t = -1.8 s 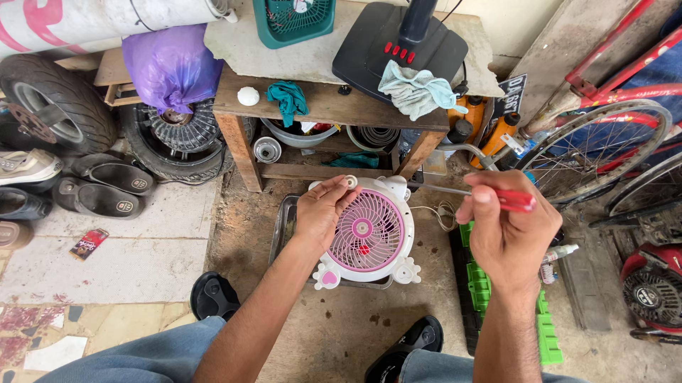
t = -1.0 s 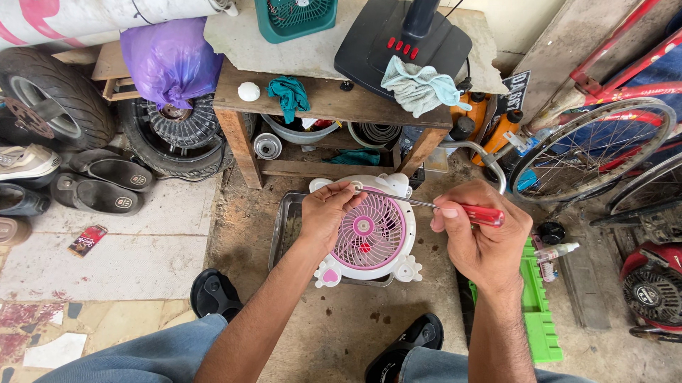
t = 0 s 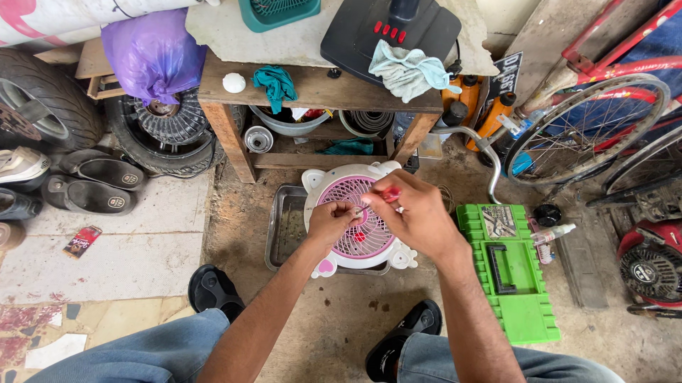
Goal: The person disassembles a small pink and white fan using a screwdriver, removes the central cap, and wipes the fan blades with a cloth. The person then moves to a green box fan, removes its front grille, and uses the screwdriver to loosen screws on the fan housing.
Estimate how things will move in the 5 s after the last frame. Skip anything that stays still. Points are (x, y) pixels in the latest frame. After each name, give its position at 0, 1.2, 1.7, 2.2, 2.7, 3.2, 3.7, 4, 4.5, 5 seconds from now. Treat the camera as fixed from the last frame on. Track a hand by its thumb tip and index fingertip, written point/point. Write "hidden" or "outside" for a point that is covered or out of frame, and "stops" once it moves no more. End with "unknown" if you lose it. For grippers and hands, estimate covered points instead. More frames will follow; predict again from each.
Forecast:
red-handled screwdriver: (378, 200) (380, 201) (379, 202) (380, 199) (375, 195) (363, 192) (368, 195) (365, 200) (374, 197) (374, 196)
left hand: (354, 209)/(356, 209) (356, 221)/(360, 211) (363, 219)/(358, 214) (356, 222)/(361, 212) (356, 218)/(353, 213) (354, 221)/(356, 212) (354, 220)/(354, 213) (363, 223)/(358, 212) stops
right hand: (364, 201)/(374, 196) (368, 197)/(376, 193) (368, 200)/(377, 197) (371, 196)/(379, 194) (365, 195)/(375, 162) (360, 187)/(351, 162) (363, 194)/(359, 170) (365, 202)/(353, 174) (373, 198)/(367, 164) (374, 198)/(367, 165)

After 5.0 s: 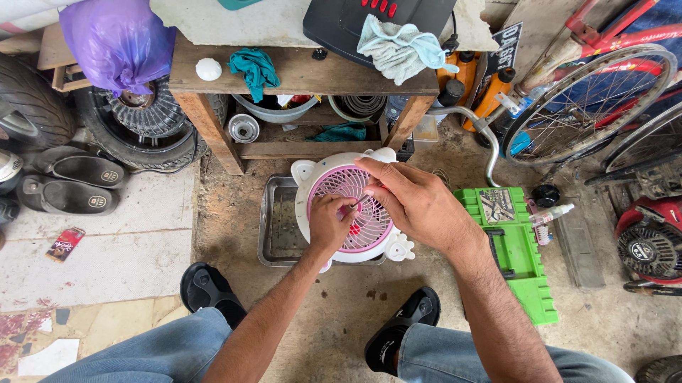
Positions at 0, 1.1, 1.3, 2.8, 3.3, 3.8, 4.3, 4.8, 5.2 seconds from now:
red-handled screwdriver: (368, 193) (373, 190) (373, 190) (385, 185) (378, 187) (371, 189) (366, 195) (361, 201) (354, 192)
left hand: (360, 214)/(354, 204) (349, 212)/(352, 204) (353, 214)/(351, 205) (339, 214)/(350, 203) (349, 213)/(349, 204) stops
right hand: (367, 194)/(358, 159) (372, 192)/(366, 156) (373, 191)/(367, 154) (382, 184)/(379, 146) (377, 186)/(372, 150) (365, 190)/(362, 158) (351, 205)/(335, 183) (370, 205)/(357, 192) (351, 202)/(352, 184)

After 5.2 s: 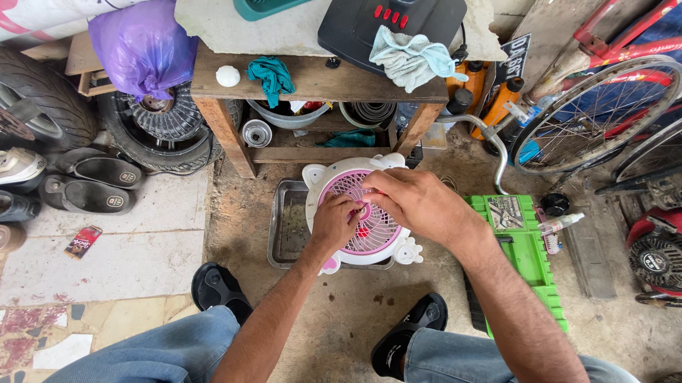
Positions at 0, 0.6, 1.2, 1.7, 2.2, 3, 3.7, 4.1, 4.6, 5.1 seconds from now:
left hand: (361, 217)/(359, 208) (361, 217)/(360, 209) (360, 217)/(358, 209) (359, 217)/(360, 208) (360, 219)/(363, 209) (360, 219)/(362, 209) (358, 220)/(361, 207) (357, 218)/(362, 209) (360, 221)/(361, 207) (372, 250)/(361, 198)
right hand: (367, 204)/(369, 186) (378, 178)/(388, 161) (365, 210)/(343, 184) (371, 203)/(357, 173) (371, 205)/(395, 197) (386, 187)/(368, 172) (383, 201)/(380, 175) (386, 191)/(390, 173) (383, 200)/(383, 181) (382, 193)/(371, 174)

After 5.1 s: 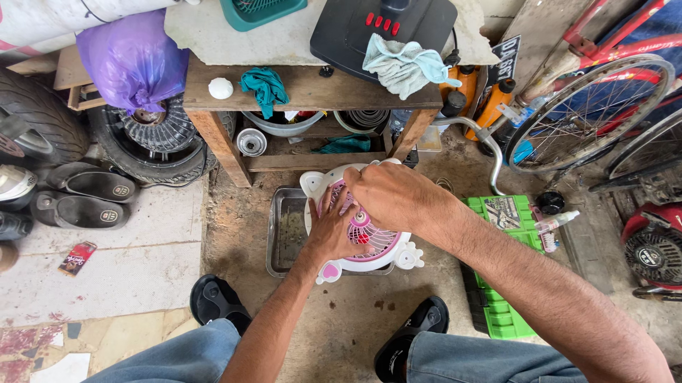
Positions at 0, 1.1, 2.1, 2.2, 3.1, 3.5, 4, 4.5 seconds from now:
red-handled screwdriver: hidden hidden (431, 179) (455, 161) (411, 152) (334, 109) (305, 89) (313, 76)
left hand: (370, 255)/(357, 204) (366, 257)/(358, 195) (369, 234)/(361, 201) (360, 222)/(358, 209) (388, 178)/(391, 165) (350, 129)/(353, 138) (310, 114)/(317, 114) (241, 98)/(212, 85)
right hand: (378, 199)/(367, 181) (366, 198)/(350, 184) (433, 171)/(437, 167) (470, 153)/(473, 149) (455, 161)/(453, 157) (345, 166)/(347, 184) (319, 113)/(317, 131) (357, 113)/(329, 127)

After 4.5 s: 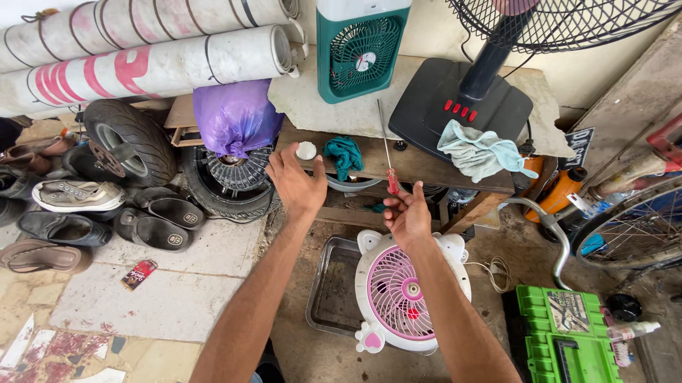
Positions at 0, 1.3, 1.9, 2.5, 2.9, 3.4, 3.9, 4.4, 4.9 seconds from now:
round white fan cap: (306, 150) (453, 251) (428, 286) (414, 287) stops
left hand: (317, 161)/(296, 147) (442, 264)/(437, 225) (401, 290)/(384, 248) (393, 276)/(364, 246) (392, 275)/(362, 245) (392, 274)/(362, 246) (393, 274)/(363, 246) (391, 274)/(361, 247) (397, 282)/(389, 257)
right hand: (421, 184)/(391, 193) (438, 244)/(437, 227) (418, 293)/(424, 270) (407, 299)/(410, 272) (409, 293)/(417, 275) (415, 293)/(424, 282) (420, 287)/(427, 283) (420, 289)/(429, 287) (417, 292)/(417, 273)

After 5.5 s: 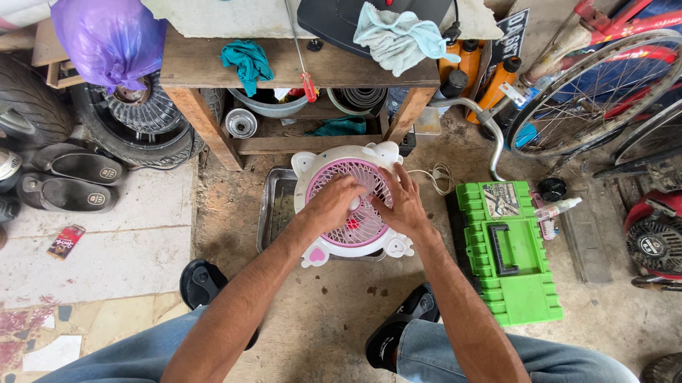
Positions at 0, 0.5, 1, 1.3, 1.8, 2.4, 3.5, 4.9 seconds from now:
round white fan cap: (354, 201) (352, 184) (353, 195) (349, 197) (354, 198) (355, 202) (351, 201) hidden
left hand: (351, 213)/(366, 192) (353, 184)/(358, 176) (348, 199)/(355, 183) (355, 209)/(352, 190) (364, 213)/(349, 193) (369, 218)/(371, 190) (364, 206)/(350, 182) (352, 207)/(351, 183)

